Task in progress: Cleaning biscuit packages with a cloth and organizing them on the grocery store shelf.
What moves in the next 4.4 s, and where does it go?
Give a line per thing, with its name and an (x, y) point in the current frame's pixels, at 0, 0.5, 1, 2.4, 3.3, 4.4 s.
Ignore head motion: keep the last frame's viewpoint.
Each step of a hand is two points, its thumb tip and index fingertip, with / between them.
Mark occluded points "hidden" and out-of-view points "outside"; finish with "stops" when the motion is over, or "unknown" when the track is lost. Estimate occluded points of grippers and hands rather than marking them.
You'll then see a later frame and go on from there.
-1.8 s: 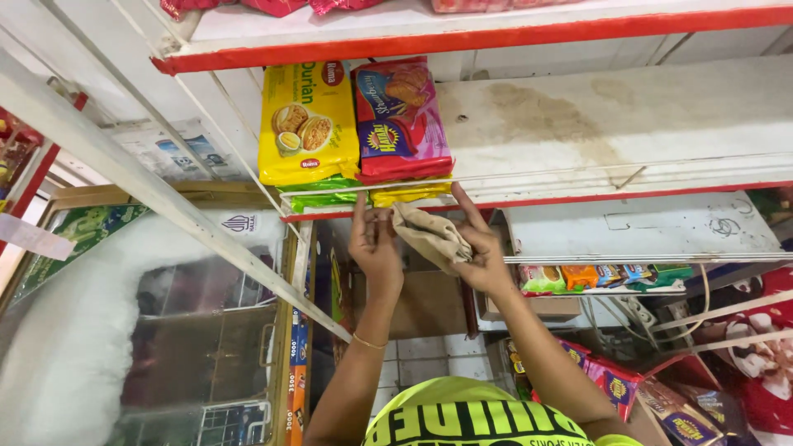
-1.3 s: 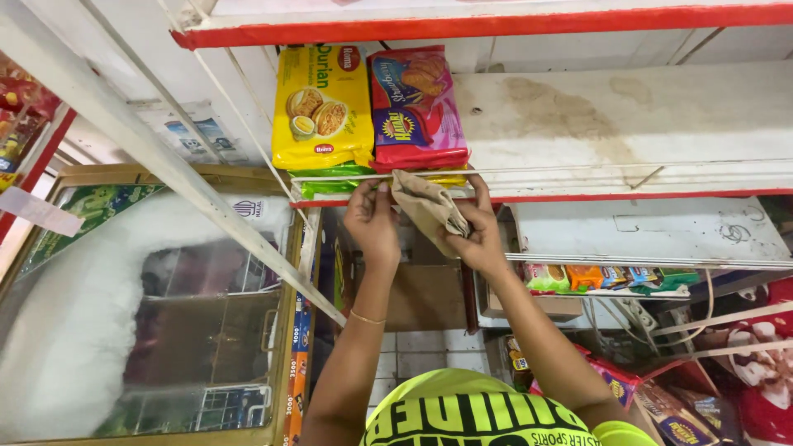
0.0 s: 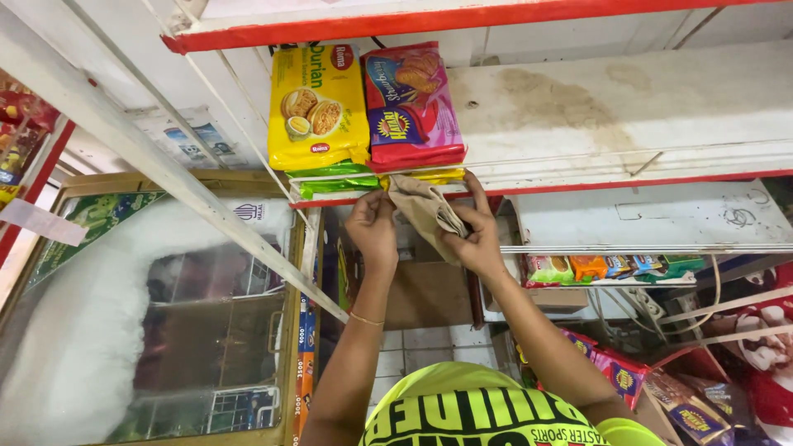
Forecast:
beige cleaning cloth: (428, 213) (421, 231) (365, 244) (502, 346) (578, 413) (586, 375)
left hand: (384, 193)/(386, 187) (369, 204)/(370, 200) (298, 181)/(300, 180) (499, 327)/(483, 334) (572, 403)/(559, 400) (544, 370)/(534, 367)
right hand: (440, 233)/(440, 210) (434, 252)/(431, 229) (380, 265)/(379, 237) (483, 350)/(504, 328) (586, 422)/(579, 409) (585, 369)/(583, 374)

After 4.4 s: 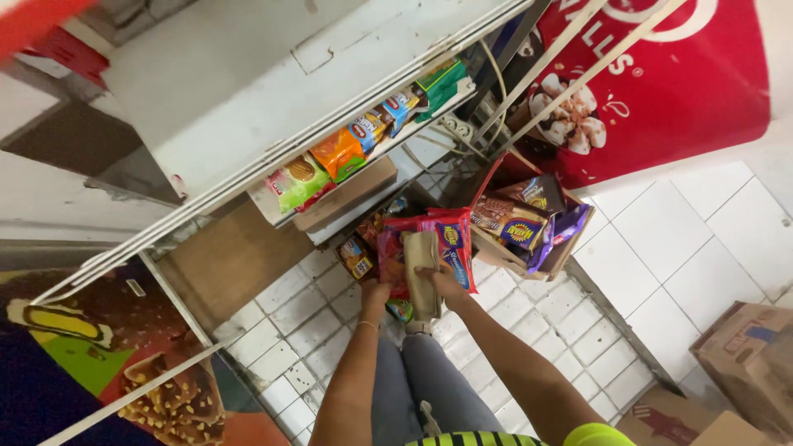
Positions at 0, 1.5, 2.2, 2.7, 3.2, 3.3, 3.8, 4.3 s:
beige cleaning cloth: (423, 273) (626, 429) outside (644, 420) outside outside outside outside
pink Hatari strawberry biscuit pack: (399, 248) outside outside outside outside outside outside outside
left hand: (392, 283)/(384, 282) outside/(426, 405) (357, 443)/(332, 366) outside/(463, 427) outside outside outside outside
right hand: (417, 270)/(423, 270) outside/(615, 429) outside outside/(631, 421) outside outside outside outside

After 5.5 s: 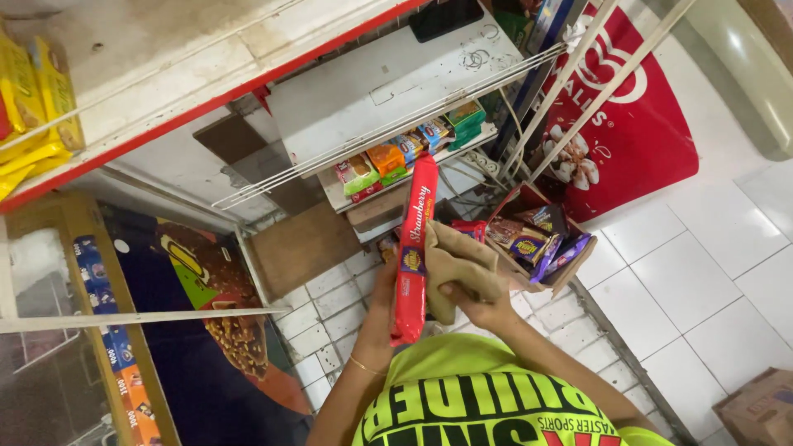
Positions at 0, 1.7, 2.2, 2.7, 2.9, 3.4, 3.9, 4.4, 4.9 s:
beige cleaning cloth: (458, 268) (353, 259) (302, 237) (274, 162) (253, 158) (238, 136) (215, 110) (189, 89) (187, 77)
pink Hatari strawberry biscuit pack: (414, 250) (145, 195) (138, 177) (63, 126) (23, 121) (44, 93) (36, 59) (64, 53) (75, 55)
left hand: (392, 243)/(419, 251) (87, 202)/(39, 159) (74, 171)/(44, 131) (35, 201)/(21, 137) (74, 223)/(3, 159) (67, 167)/(41, 149) (38, 113)/(30, 101) (71, 91)/(67, 83) (131, 161)/(146, 150)
right hand: (432, 285)/(429, 266) (361, 273)/(355, 258) (300, 260)/(305, 225) (274, 186)/(269, 161) (250, 177)/(250, 158) (230, 166)/(250, 140) (204, 132)/(232, 103) (183, 106)/(195, 90) (183, 96)/(198, 81)

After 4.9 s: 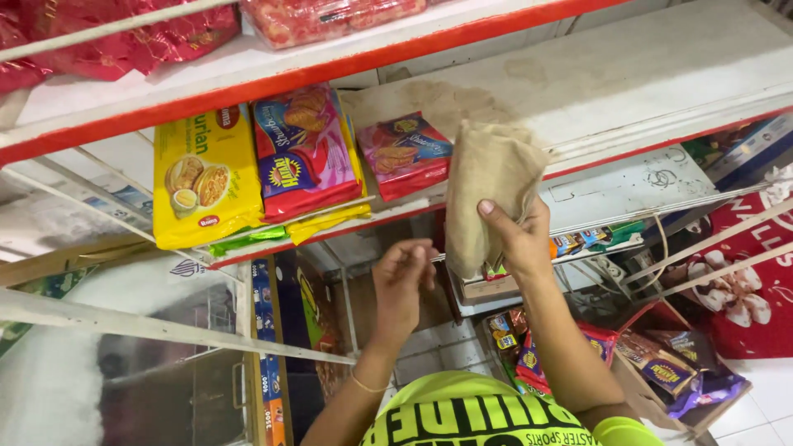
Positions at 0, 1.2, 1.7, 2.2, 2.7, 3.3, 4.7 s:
beige cleaning cloth: (489, 188) (430, 206) (473, 261) (438, 262) (432, 259) (426, 270) (428, 265)
pink Hatari strawberry biscuit pack: (405, 154) (391, 139) (406, 160) stops
left hand: (416, 246)/(425, 236) (365, 204)/(387, 188) (391, 215)/(383, 212) (382, 213)/(378, 221) (386, 218)/(380, 220) (377, 218)/(372, 215) (384, 231)/(370, 226)
right hand: (482, 204)/(494, 192) (442, 203)/(441, 187) (480, 274)/(482, 245) (441, 274)/(440, 234) (441, 273)/(447, 211) (437, 283)/(428, 212) (436, 278)/(430, 207)

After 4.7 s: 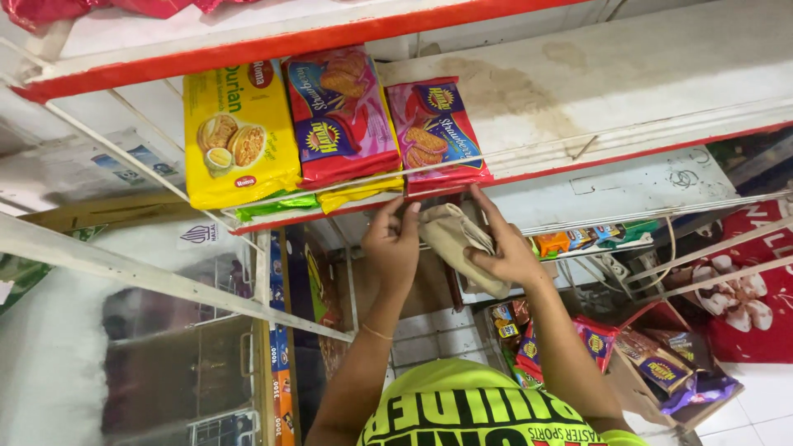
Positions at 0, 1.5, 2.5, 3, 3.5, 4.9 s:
beige cleaning cloth: (461, 245) (538, 356) (587, 374) (581, 345) (559, 339) (650, 347)
pink Hatari strawberry biscuit pack: (593, 343) (593, 343) (593, 343) (590, 328) (592, 334) (630, 363)
left hand: (418, 207)/(404, 202) (534, 333)/(518, 332) (544, 362)/(548, 369) (555, 355)/(543, 362) (557, 348)/(546, 352) (618, 343)/(606, 333)
right hand: (468, 259)/(468, 186) (533, 359)/(546, 335) (585, 374)/(580, 363) (579, 355)/(585, 350) (560, 352)/(564, 347) (649, 378)/(658, 344)

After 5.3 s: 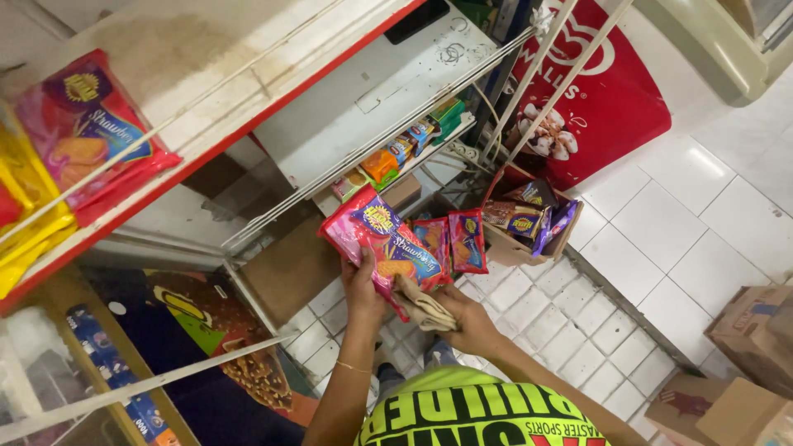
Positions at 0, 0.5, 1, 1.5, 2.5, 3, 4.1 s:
beige cleaning cloth: (424, 305) (385, 325) (289, 337) (359, 287) (332, 431) (352, 357) (344, 330)
pink Hatari strawberry biscuit pack: (387, 248) (328, 297) (298, 326) (286, 332) (307, 327) (329, 336) (346, 296)
left hand: (368, 246)/(358, 242) (320, 297)/(301, 279) (294, 336)/(275, 308) (259, 339)/(257, 316) (265, 310)/(274, 298) (284, 309)/(327, 296) (293, 297)/(338, 270)
right hand: (433, 331)/(422, 300) (396, 342)/(389, 318) (314, 354)/(291, 324) (345, 311)/(355, 283) outside/(321, 425) (349, 387)/(349, 368) (362, 357)/(342, 337)

